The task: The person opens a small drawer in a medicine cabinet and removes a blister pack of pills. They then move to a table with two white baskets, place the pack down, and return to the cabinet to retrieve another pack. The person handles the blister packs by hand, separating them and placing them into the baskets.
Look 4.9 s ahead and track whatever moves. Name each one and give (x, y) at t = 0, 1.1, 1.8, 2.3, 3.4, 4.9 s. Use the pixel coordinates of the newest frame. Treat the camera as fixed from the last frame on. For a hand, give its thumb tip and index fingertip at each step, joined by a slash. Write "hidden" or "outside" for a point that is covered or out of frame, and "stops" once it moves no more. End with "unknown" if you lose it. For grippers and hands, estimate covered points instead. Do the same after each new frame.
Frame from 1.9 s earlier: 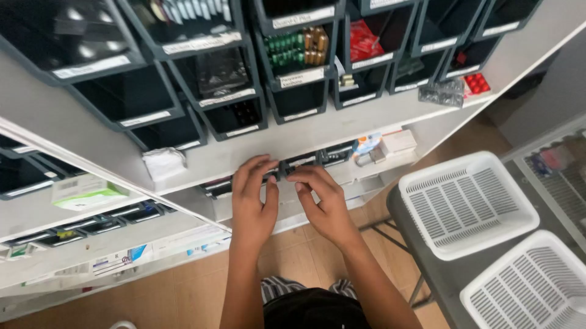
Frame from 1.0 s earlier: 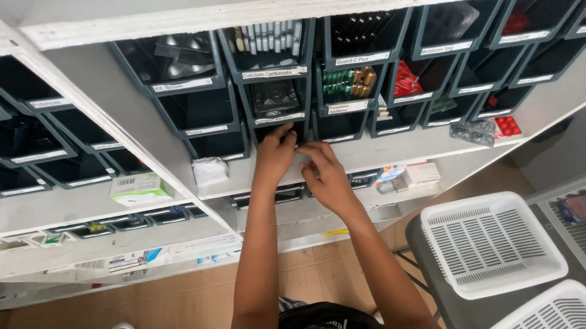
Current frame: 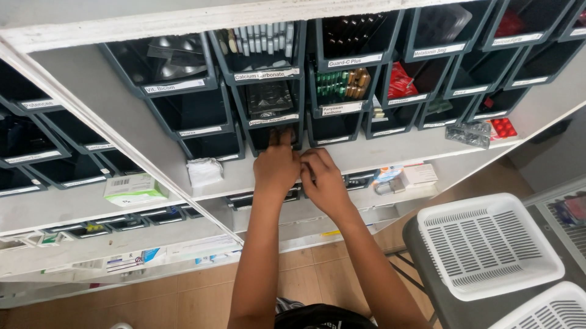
silver foil strip pack: (468, 134) (468, 134) (468, 134) (468, 134) (468, 134) (464, 178)
left hand: (293, 154)/(288, 130) (344, 190)/(345, 176) (399, 170)/(401, 152) (391, 169)/(395, 155) (452, 132)/(452, 101) (461, 167)/(453, 152)
right hand: (303, 167)/(301, 160) (388, 202)/(385, 196) (416, 161)/(421, 144) (416, 172)/(416, 149) (472, 120)/(476, 96) (540, 182)/(545, 178)

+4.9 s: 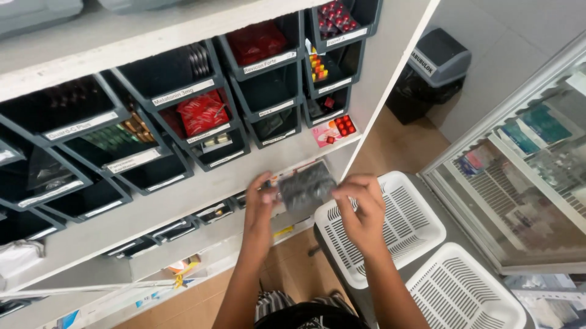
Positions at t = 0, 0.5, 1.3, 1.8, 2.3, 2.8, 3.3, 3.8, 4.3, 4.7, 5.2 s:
silver foil strip pack: (306, 187) (294, 227) (267, 222) (238, 232) (165, 240) (154, 210) (155, 212) (139, 215) outside outside outside
left hand: (266, 193)/(268, 174) (295, 238)/(299, 226) (261, 240)/(274, 228) (224, 258)/(238, 245) (136, 269)/(151, 252) outside (26, 227)/outside outside outside outside outside
right hand: (336, 194)/(336, 191) (323, 229)/(324, 215) (352, 211)/(349, 215) (242, 229)/(241, 234) (131, 247)/(129, 242) (115, 220)/(118, 217) (118, 218)/(121, 217) (87, 228)/(91, 220) outside outside outside

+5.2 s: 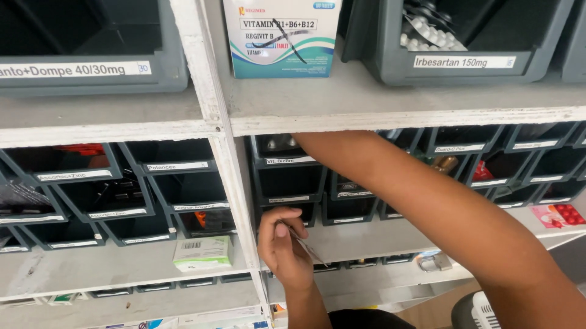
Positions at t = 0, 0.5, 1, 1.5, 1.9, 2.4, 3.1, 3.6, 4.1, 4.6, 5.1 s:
silver foil strip pack: (308, 248) (339, 267) (344, 270) (349, 281) (321, 275) (312, 268) (327, 266) stops
bunch of small silver blister packs with oval tablets: (282, 143) (328, 205) (350, 213) (342, 219) (295, 218) (293, 215) (306, 207) (289, 209) (291, 208) (291, 206) (295, 204)
left hand: (280, 223)/(297, 213) (328, 221)/(320, 192) (325, 219)/(329, 213) (327, 229)/(346, 221) (290, 220)/(298, 208) (281, 216)/(293, 209) (284, 221)/(301, 193) (283, 213)/(279, 190) (285, 210)/(282, 189) (284, 207)/(283, 186) (289, 208)/(288, 184)
right hand: (290, 111)/(285, 108) (358, 205)/(367, 193) (405, 220)/(416, 221) (381, 238)/(384, 232) (350, 200)/(334, 183) (287, 123)/(275, 110) (341, 204)/(345, 196) (321, 164)/(304, 137) (273, 121)/(276, 113) (264, 112)/(264, 113) (322, 121)/(319, 115)

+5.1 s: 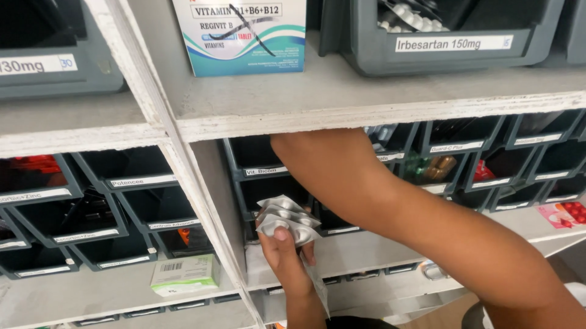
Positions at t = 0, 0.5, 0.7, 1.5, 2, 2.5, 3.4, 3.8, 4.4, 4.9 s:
silver foil strip pack: (318, 286) (314, 285) (313, 286) (322, 287) (312, 296) (310, 296) (307, 292) (309, 295) (312, 295) (315, 292)
bunch of small silver blister packs with oval tablets: (287, 219) (284, 219) (281, 219) (296, 221) (275, 159) hidden hidden hidden hidden hidden
left hand: (277, 227)/(277, 200) (274, 224)/(274, 200) (268, 226)/(269, 201) (281, 233)/(279, 203) (283, 233)/(279, 209) (280, 235)/(275, 215) (280, 233)/(278, 216) (280, 234)/(279, 220) (284, 234)/(284, 219) (290, 231)/(288, 218)
right hand: (306, 133)/(302, 127) (314, 136)/(309, 125) (316, 139)/(311, 123) (306, 251)/(297, 208) (287, 186)/(265, 151) (250, 127)/(248, 126) (256, 123)/(246, 119) (244, 123)/(247, 103) (254, 131)/(245, 121) (314, 157)/(306, 141)

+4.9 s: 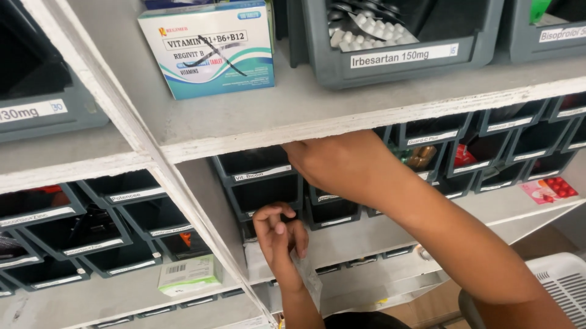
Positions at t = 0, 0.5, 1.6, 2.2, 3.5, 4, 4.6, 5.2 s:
silver foil strip pack: (309, 279) (310, 281) (302, 287) (295, 287) (303, 280) (332, 256) (377, 250) (370, 250)
left hand: (281, 222)/(279, 209) (278, 228)/(277, 214) (270, 231)/(274, 220) (263, 231)/(269, 221) (272, 225)/(276, 216) (302, 210)/(297, 202) (378, 259)/(358, 220) (367, 269)/(344, 225)
right hand: (297, 148)/(288, 131) (259, 157)/(241, 140) (228, 130)/(232, 127) (247, 125)/(240, 125) (283, 133)/(275, 124) (339, 296)/(333, 248) (396, 245)/(395, 241) (395, 233)/(394, 241)

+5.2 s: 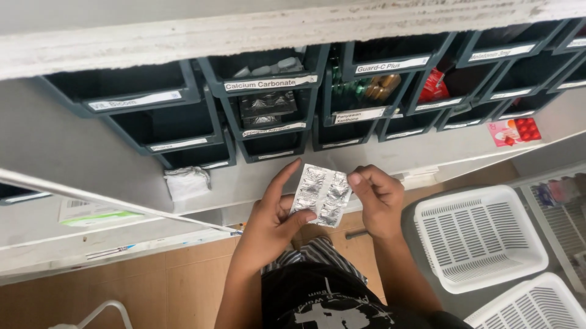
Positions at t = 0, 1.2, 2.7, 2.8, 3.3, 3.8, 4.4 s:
silver foil strip pack: (321, 195) (341, 204) (482, 298) (482, 295) (406, 238) (353, 216) (386, 240)
small metal stapler: (390, 168) (390, 168) (390, 168) (390, 168) (390, 168) (386, 167) (415, 216)
left hand: (313, 216)/(296, 163) (333, 215)/(341, 186) (476, 296)/(486, 289) (477, 295)/(487, 287) (403, 238)/(403, 226) (351, 211)/(353, 207) (386, 235)/(391, 232)
right hand: (354, 177)/(351, 185) (361, 207)/(358, 214) (502, 316)/(515, 305) (503, 318)/(511, 310) (429, 229)/(432, 218) (371, 184)/(376, 171) (418, 217)/(423, 213)

